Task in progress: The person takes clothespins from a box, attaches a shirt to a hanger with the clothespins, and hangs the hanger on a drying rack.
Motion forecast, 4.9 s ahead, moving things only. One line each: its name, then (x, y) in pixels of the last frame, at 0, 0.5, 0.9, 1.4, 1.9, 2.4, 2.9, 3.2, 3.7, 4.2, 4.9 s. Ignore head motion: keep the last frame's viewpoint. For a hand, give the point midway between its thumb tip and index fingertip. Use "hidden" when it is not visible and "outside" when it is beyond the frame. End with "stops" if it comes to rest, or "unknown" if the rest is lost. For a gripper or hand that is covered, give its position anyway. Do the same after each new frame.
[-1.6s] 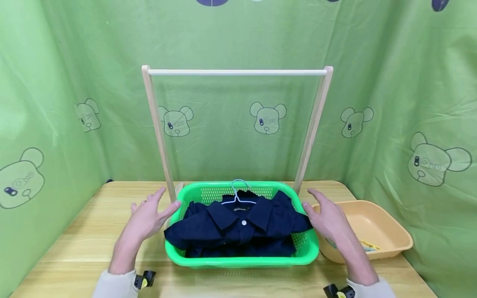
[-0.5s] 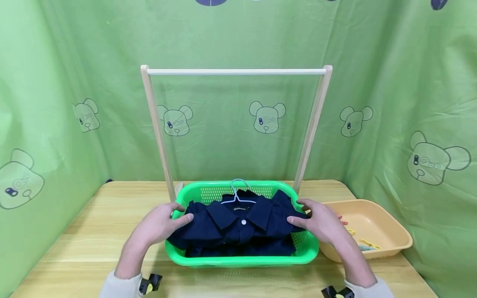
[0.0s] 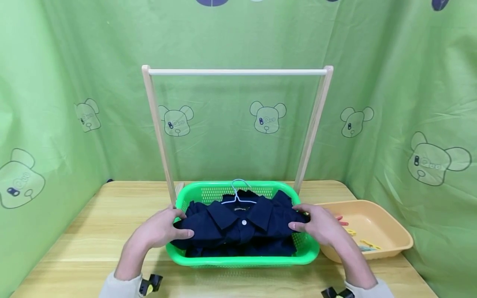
left hand: (203, 225) (202, 228) (202, 228) (203, 228) (200, 229) (196, 224) (194, 219) (196, 216) (195, 214) (194, 212) (195, 210)
right hand: (301, 214) (301, 217) (302, 218) (302, 219) (303, 219) (304, 219) (305, 219) (305, 217) (310, 209) (312, 206) (310, 211)

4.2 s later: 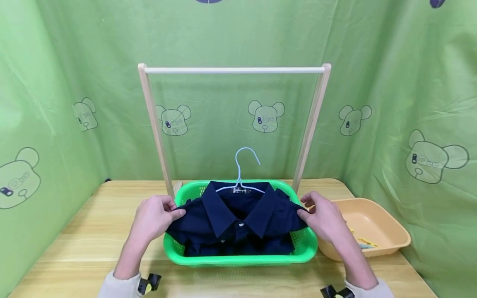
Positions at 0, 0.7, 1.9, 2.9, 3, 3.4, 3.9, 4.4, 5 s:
left hand: (192, 212) (193, 209) (194, 201) (195, 199) (196, 200) (194, 205) (195, 206) (191, 205) (190, 204)
right hand: (310, 205) (308, 210) (315, 196) stops

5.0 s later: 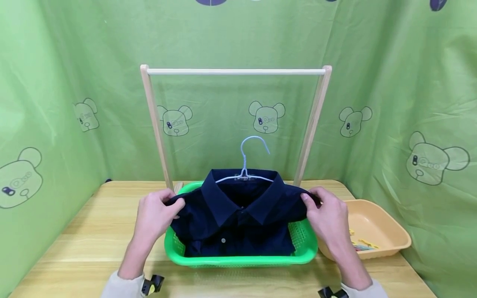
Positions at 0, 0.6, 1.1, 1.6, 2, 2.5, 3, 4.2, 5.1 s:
right hand: (316, 194) (315, 193) (314, 192) (317, 190) (322, 188) (327, 187) (333, 189) (337, 203) (338, 215)

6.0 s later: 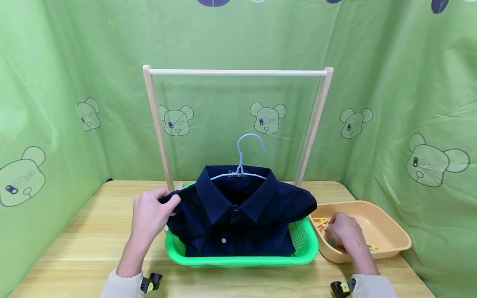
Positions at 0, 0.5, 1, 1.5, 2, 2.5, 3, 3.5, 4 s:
yellow clothespin: (326, 223) (327, 223) (327, 223) (327, 221) (328, 219) (329, 217) (330, 215) stops
right hand: (340, 227) (342, 229) (342, 229) (342, 228) (343, 224) (343, 221) (344, 216) stops

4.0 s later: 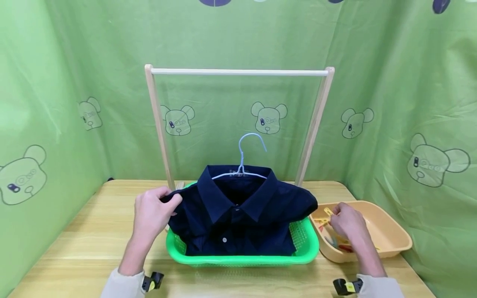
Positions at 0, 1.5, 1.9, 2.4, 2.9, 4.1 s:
yellow clothespin: (330, 213) (330, 203) (327, 196) (326, 181) (315, 171) (300, 144)
right hand: (344, 214) (344, 203) (340, 196) (340, 182) (330, 172) (314, 140)

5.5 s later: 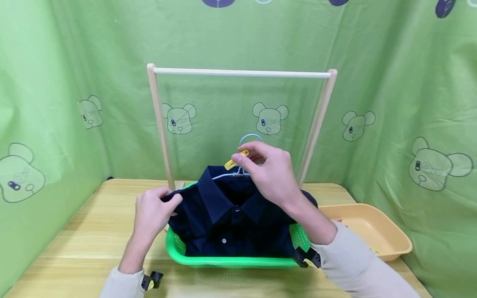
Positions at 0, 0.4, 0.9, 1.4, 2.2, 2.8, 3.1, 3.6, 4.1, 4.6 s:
yellow clothespin: (236, 160) (219, 168) (207, 170) (197, 169) (190, 176) (189, 181) stops
right hand: (247, 156) (229, 162) (216, 163) (206, 163) (196, 172) (194, 179) (194, 180) (194, 182) (193, 179) (192, 178)

